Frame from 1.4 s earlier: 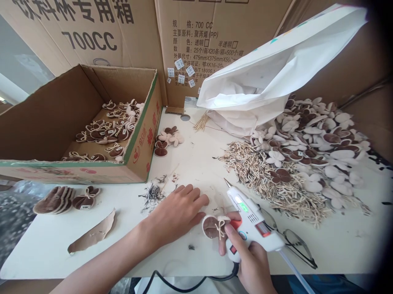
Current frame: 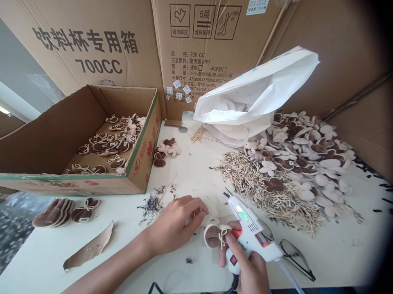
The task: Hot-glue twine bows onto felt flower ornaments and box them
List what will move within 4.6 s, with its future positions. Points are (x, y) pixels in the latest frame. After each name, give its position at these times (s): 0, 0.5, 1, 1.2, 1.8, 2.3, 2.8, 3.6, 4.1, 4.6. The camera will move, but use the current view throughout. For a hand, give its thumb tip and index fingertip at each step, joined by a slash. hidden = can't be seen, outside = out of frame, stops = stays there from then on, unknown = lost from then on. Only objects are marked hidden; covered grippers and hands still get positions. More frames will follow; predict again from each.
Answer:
brown felt ornament with twine bow: (217, 236) (220, 244) (219, 241) (218, 233) (217, 230) (244, 235) (216, 233) (194, 205) (201, 209) (201, 209)
left hand: (202, 212)/(206, 218) (222, 247)/(220, 243) (215, 242)/(215, 243) (215, 229)/(213, 232) (214, 215)/(205, 225) (217, 226)/(206, 234) (224, 231)/(218, 228) (199, 209)/(198, 216) (227, 247)/(233, 245) (233, 250)/(220, 248)
right hand: (225, 230)/(229, 241) (226, 231)/(222, 231) (228, 231)/(225, 234) (229, 230)/(226, 230) (224, 232)/(223, 228) (255, 232)/(227, 230) (229, 231)/(224, 227) (219, 233)/(229, 223) (229, 230)/(233, 217) (226, 232)/(232, 221)

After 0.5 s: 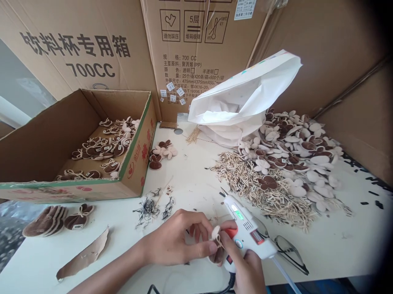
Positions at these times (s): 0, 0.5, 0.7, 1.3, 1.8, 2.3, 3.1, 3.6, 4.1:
brown felt ornament with twine bow: (216, 243) (215, 241) (214, 233) (214, 230) (239, 233) (212, 233) (190, 206) (197, 209) (197, 209)
left hand: (218, 246)/(216, 243) (211, 242)/(212, 243) (211, 229)/(209, 232) (210, 215)/(201, 226) (213, 226)/(203, 234) (219, 231)/(214, 228) (195, 210)/(194, 217) (223, 246)/(228, 244) (228, 249)/(217, 248)
right hand: (222, 231)/(219, 231) (223, 230)/(221, 233) (224, 229)/(223, 230) (220, 232)/(220, 228) (250, 230)/(223, 229) (224, 230)/(220, 226) (215, 233)/(225, 222) (225, 230)/(229, 216) (222, 232)/(228, 220)

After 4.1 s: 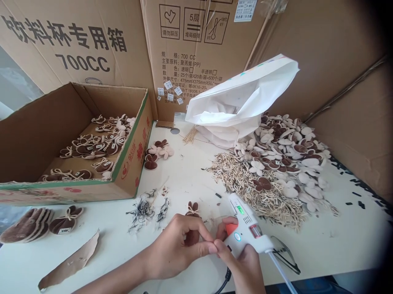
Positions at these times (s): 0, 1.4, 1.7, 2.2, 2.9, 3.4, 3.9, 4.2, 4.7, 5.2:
white hot glue gun: (247, 228) (252, 222) (252, 222) (251, 222) (249, 221) (248, 221) (244, 222) (244, 222) (239, 227) (238, 228)
brown felt ornament with twine bow: (193, 212) (193, 212) (193, 212) (193, 212) (193, 212) (193, 212) (193, 212) (197, 223) (199, 235) (201, 238)
left hand: (224, 251)/(213, 251) (203, 220)/(208, 224) (203, 222)/(200, 227) (197, 207)/(191, 219) (189, 210)/(190, 216) (172, 206)/(181, 218) (191, 217)/(195, 226) (196, 224)/(199, 234) (203, 233)/(206, 242) (208, 238)/(207, 244)
right hand: (217, 234)/(223, 221) (277, 237)/(238, 221) (273, 235)/(237, 220) (267, 232)/(237, 222) (242, 228)/(231, 221) (237, 227)/(230, 221) (230, 227)/(224, 218) (228, 229)/(221, 218) (221, 236)/(212, 221) (208, 257)/(208, 220)

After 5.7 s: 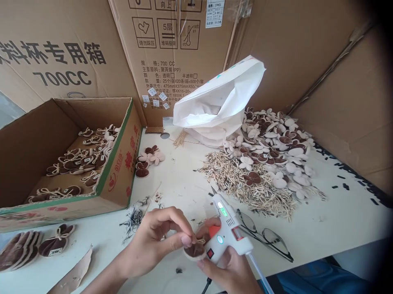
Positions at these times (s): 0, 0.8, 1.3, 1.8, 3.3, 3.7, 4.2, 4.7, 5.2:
white hot glue gun: (230, 227) (229, 226) (232, 225) (236, 224) (228, 239) (229, 240) (230, 239) (229, 240) (240, 231)
brown felt ornament with twine bow: (195, 247) (196, 246) (196, 241) (196, 236) (181, 202) (181, 202) (181, 203) (180, 202) (187, 216)
left hand: (190, 234)/(189, 239) (161, 196)/(163, 197) (161, 190)/(164, 201) (191, 218)/(188, 216) (181, 203)/(175, 197) (181, 202)/(175, 198) (181, 202)/(175, 198) (179, 201)/(173, 198) (186, 210)/(191, 207)

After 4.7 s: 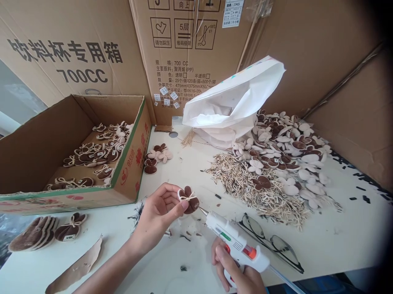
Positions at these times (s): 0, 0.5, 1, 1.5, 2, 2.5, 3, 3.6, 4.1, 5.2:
white hot glue gun: (236, 243) (249, 234) (244, 232) (253, 230) (255, 228) stops
brown felt ornament with twine bow: (189, 201) (195, 215) (208, 253) (215, 241) (219, 237) stops
left hand: (188, 199)/(181, 197) (195, 209)/(199, 206) (212, 250)/(205, 236) (181, 210)/(181, 210) (192, 236)/(198, 234) (194, 221)/(193, 230) (180, 201)/(189, 199) (196, 228)/(194, 235) (195, 214)/(197, 218) (196, 212)/(178, 221)
right hand: (218, 242)/(218, 261) (233, 231)/(219, 236) (221, 238)/(219, 237) (226, 231)/(226, 232) (233, 224)/(229, 229) (234, 222)/(232, 228) (236, 223)/(233, 229) (235, 222)/(233, 228) (233, 224)/(230, 228) (232, 224)/(232, 232)

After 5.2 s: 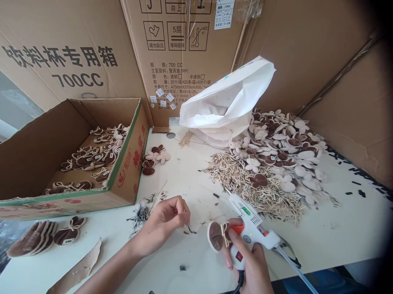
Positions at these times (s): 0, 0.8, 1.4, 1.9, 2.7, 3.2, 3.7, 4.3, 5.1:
brown felt ornament with twine bow: (219, 235) (219, 235) (215, 234) (215, 231) (213, 231) (212, 231) (211, 232) stops
tiny cream label tag: hidden hidden (199, 238) (207, 241) (205, 239) (205, 237) (203, 238) hidden hidden
left hand: (193, 212)/(176, 221) (196, 213)/(191, 218) (201, 231)/(204, 231) (206, 238)/(204, 238) (204, 234)/(202, 236) (202, 233)/(202, 234) (197, 229)/(197, 227) (201, 239)/(202, 238) (201, 238)/(202, 238)
right hand: (230, 222)/(230, 230) (231, 220)/(229, 229) (226, 225)/(226, 227) (225, 225)/(224, 225) (221, 227)/(224, 227) (221, 229)/(221, 228) (221, 228)/(221, 227) (221, 228)/(219, 228) (221, 229)/(218, 229)

